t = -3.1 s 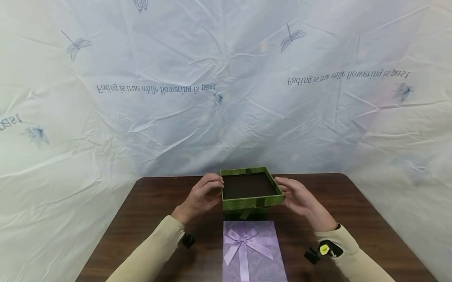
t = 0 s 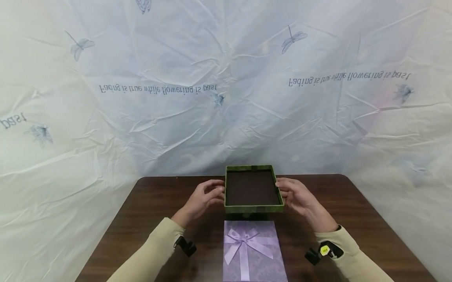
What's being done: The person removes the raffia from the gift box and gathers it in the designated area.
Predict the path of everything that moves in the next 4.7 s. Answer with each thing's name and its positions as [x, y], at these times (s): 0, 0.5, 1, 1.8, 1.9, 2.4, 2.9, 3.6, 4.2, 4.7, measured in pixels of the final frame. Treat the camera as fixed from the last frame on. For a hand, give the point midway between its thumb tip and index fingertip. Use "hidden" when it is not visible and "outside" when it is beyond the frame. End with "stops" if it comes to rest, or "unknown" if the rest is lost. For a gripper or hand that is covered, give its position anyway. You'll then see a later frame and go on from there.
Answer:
green gift box lid with ribbon bow: [252, 188] [252, 188] [249, 189] [242, 188] [242, 188] [238, 188] [232, 186] [225, 185] [218, 183] [212, 184]
left hand: [224, 187] [225, 188] [225, 188] [219, 187] [218, 187] [214, 187] [209, 185] [202, 183] [195, 182] [189, 183]
right hand: [276, 183] [275, 184] [273, 184] [267, 184] [266, 184] [264, 183] [258, 181] [251, 179] [243, 179] [237, 177]

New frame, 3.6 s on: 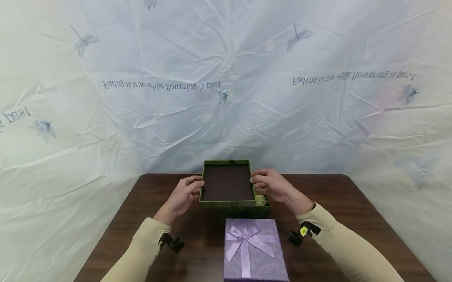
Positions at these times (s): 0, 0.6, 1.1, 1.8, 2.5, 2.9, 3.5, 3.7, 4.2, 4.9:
green gift box lid with ribbon bow: [227, 183] [220, 181] [214, 182] [207, 183] [201, 187] [200, 188] [199, 190] [197, 190] [194, 192] [189, 196]
left hand: [204, 181] [197, 180] [191, 180] [185, 182] [178, 184] [177, 186] [176, 188] [175, 187] [173, 190] [168, 193]
right hand: [253, 177] [245, 177] [239, 175] [231, 179] [224, 182] [223, 184] [221, 185] [220, 185] [217, 188] [211, 192]

